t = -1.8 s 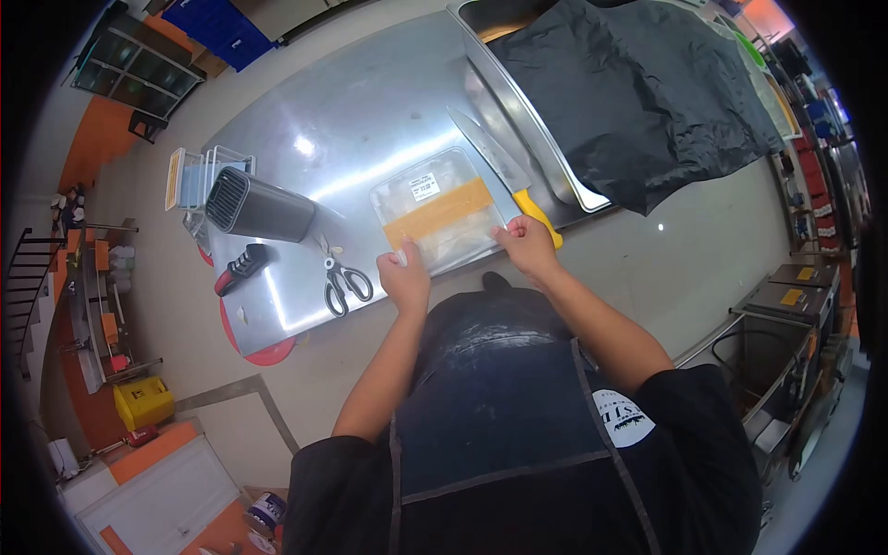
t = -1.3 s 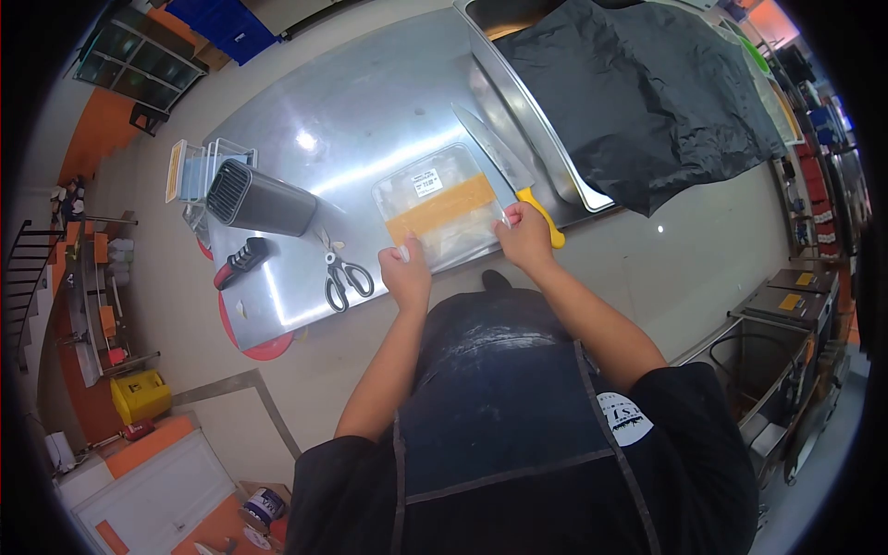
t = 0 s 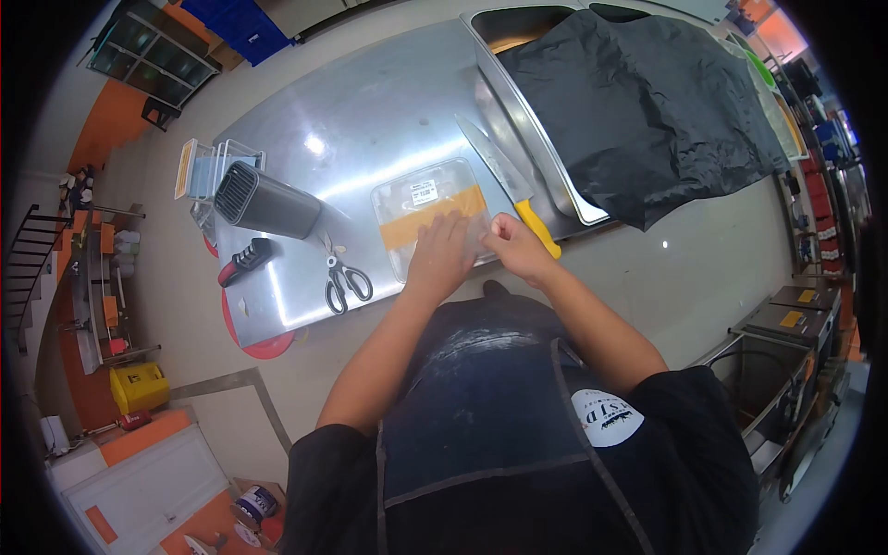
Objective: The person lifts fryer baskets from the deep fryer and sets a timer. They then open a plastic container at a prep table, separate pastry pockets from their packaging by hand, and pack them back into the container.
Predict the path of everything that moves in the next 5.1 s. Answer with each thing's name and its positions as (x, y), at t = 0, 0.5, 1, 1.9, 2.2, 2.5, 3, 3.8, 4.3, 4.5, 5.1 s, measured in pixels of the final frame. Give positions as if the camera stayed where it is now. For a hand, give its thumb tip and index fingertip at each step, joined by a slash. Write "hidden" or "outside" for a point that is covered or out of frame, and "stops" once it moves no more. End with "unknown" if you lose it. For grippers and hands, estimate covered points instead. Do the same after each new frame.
clear plastic lid with yellow tape and label: (430, 215) (392, 174) (358, 210) (377, 182) (377, 182) (377, 182) (377, 182) (377, 182) (377, 182) hidden hidden
clear plastic container of pastry pockets: (433, 221) (438, 210) (454, 191) (462, 186) (461, 183) (459, 183) (461, 180) (460, 188) (460, 188) (460, 188) hidden
thin clear plastic packaging bag: hidden (438, 211) (451, 188) (463, 185) (466, 176) (467, 175) (468, 173) (460, 184) (460, 184) hidden hidden
small stack of pale pastry pockets: hidden hidden hidden hidden (470, 205) (466, 207) (476, 207) (498, 214) (698, 325) (728, 331) (805, 287)
left hand: (470, 252)/(464, 215) (398, 198)/(392, 182) (355, 250)/(319, 231) (438, 186)/(426, 167) (456, 193)/(452, 174) (434, 189)/(439, 169) (435, 194)/(442, 171) (493, 155)/(528, 167) (699, 271)/(693, 299) (738, 291)/(724, 318) (806, 275)/(801, 293)
right hand: (481, 233)/(490, 243) (479, 235)/(481, 218) (453, 205)/(462, 190) (513, 205)/(513, 196) (483, 194)/(496, 187) (487, 201)/(491, 200) (493, 192)/(505, 188) (499, 216)/(503, 193) (703, 346)/(701, 331) (733, 347)/(726, 337) (811, 296)/(804, 292)

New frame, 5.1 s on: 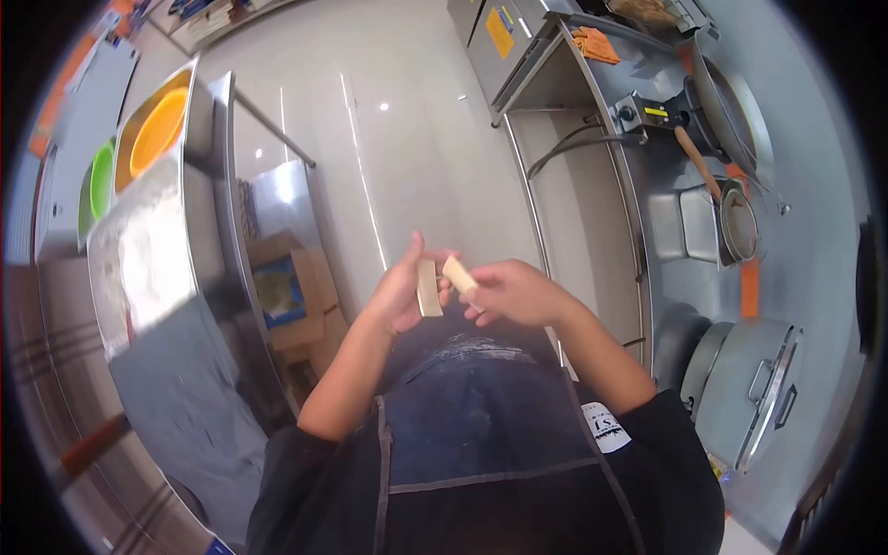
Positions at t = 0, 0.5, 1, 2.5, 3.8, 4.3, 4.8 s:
small stack of pale pastry pockets: (444, 283) (441, 18) outside hidden hidden hidden hidden
small white battery cover: hidden hidden hidden hidden (470, 98) (466, 102) (430, 74)
left hand: (416, 235)/(457, 261) (426, 5)/(443, 14) outside outside (454, 61)/(456, 62) (465, 104)/(467, 97) (420, 81)/(423, 84)
right hand: (470, 293)/(457, 288) (454, 15)/(448, 16) outside (372, 14)/(371, 26) (347, 132)/(347, 132) (305, 72)/(301, 72) (418, 85)/(417, 90)

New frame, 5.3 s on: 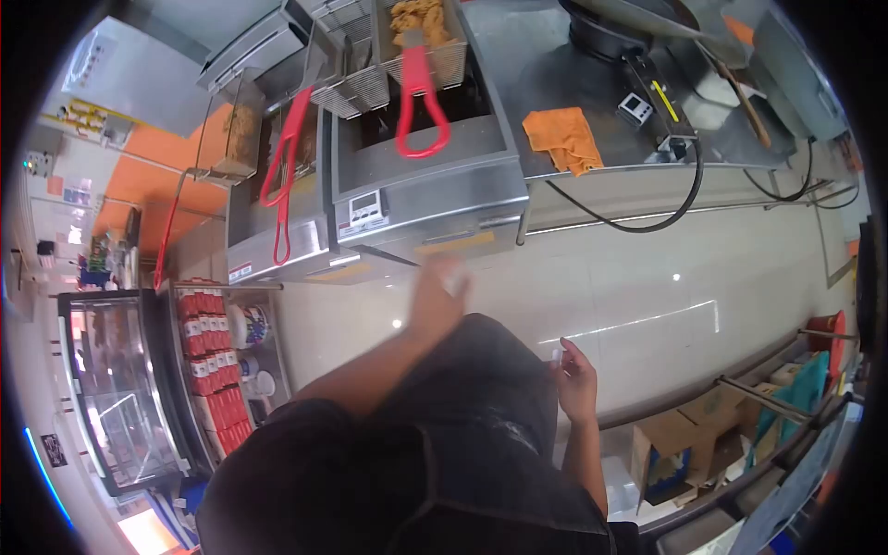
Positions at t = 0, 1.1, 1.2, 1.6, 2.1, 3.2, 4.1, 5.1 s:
white digital kitchen timer: (365, 208) (351, 233) (345, 234) (345, 237) (341, 235) (320, 257) (324, 265) (330, 269)
small white battery cover: (566, 358) (379, 234) (376, 233) (376, 235) (375, 235) (341, 275) (340, 281) (349, 288)
left hand: (469, 281)/(454, 259) (333, 246)/(349, 235) (329, 249)/(345, 232) (322, 253)/(348, 240) (319, 254)/(346, 238) (282, 229)/(324, 220) (297, 239)/(325, 240) (304, 242)/(337, 248)
right hand: (553, 362)/(560, 342) (341, 248)/(350, 232) (336, 247)/(343, 229) (323, 254)/(329, 233) (322, 253)/(326, 232) (309, 299)/(296, 280) (312, 299)/(299, 277) (307, 300)/(309, 279)

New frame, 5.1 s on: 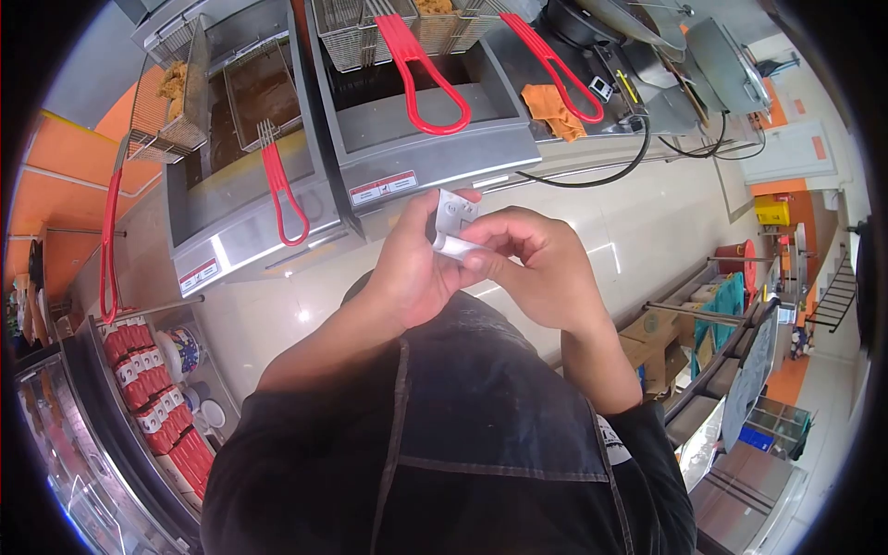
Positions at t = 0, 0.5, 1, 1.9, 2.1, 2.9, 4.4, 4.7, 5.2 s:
white digital kitchen timer: (455, 225) (458, 226) (454, 219) (439, 224) (449, 226) (455, 226) (495, 223) (456, 214) (391, 181)
small white battery cover: (455, 248) (454, 243) (492, 242) (466, 244) (465, 257) (454, 253) hidden hidden hidden
left hand: (429, 192)/(478, 199) (429, 192)/(480, 196) (409, 187)/(461, 176) (390, 234)/(427, 172) (392, 233)/(444, 178) (413, 201)/(463, 188) (471, 256)/(476, 191) (436, 236)/(434, 190) (379, 201)/(365, 183)
right hand: (472, 260)/(468, 235) (478, 250)/(476, 235) (497, 263)/(495, 228) (468, 287)/(471, 250) (471, 287)/(466, 254) (473, 258)/(467, 239) (509, 258)/(525, 205) (479, 227)/(484, 196) (404, 187)/(413, 178)

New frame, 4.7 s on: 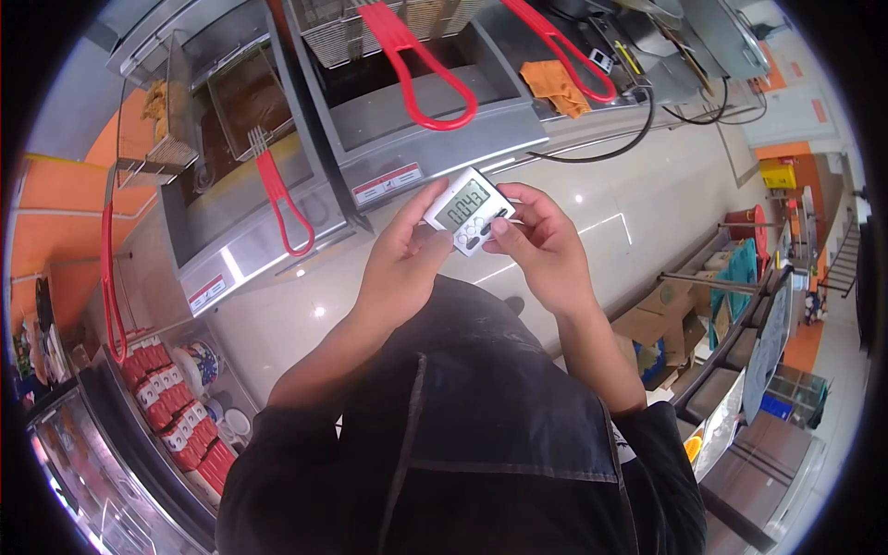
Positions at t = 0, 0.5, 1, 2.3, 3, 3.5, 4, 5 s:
white digital kitchen timer: (469, 211) (395, 177) (388, 163) hidden hidden hidden hidden hidden
left hand: (449, 236)/(442, 185) (384, 199)/(368, 181) (399, 195)/(365, 167) (663, 174)/(654, 168) (789, 243)/(789, 245) (794, 264)/(794, 266) stops
right hand: (495, 222)/(496, 188) (410, 182)/(417, 171) (440, 196)/(440, 176) (735, 258)/(729, 261) (802, 247)/(799, 247) (802, 256)/(800, 259) (795, 264)/(793, 268) (783, 270)/(784, 281)

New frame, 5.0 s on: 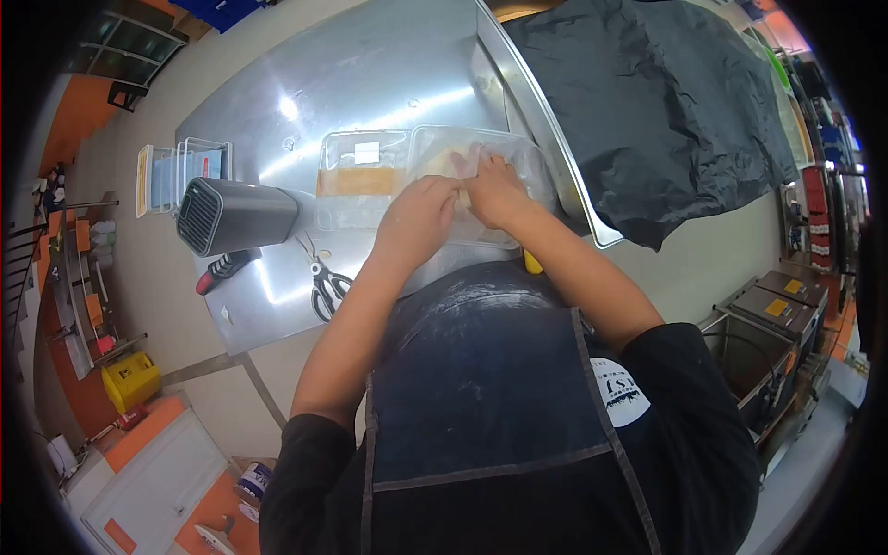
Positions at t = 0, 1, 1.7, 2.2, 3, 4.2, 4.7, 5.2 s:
thin clear plastic packaging bag: (469, 176) (465, 176) (462, 185) (462, 182) (453, 175) (454, 166) (458, 178) (460, 177)
left hand: (450, 208)/(455, 187) (393, 205)/(389, 177) (375, 208)/(372, 178) (409, 215)/(414, 185) (391, 163)/(359, 130) (441, 155)/(437, 150) (441, 155)/(439, 149) (441, 154)/(443, 146)
right hand: (473, 203)/(460, 159) (520, 204)/(550, 182) (539, 195)/(538, 193) (518, 202)/(494, 181) (497, 176)/(484, 147) (479, 156)/(481, 156) (486, 160)/(483, 155) (493, 163)/(492, 153)

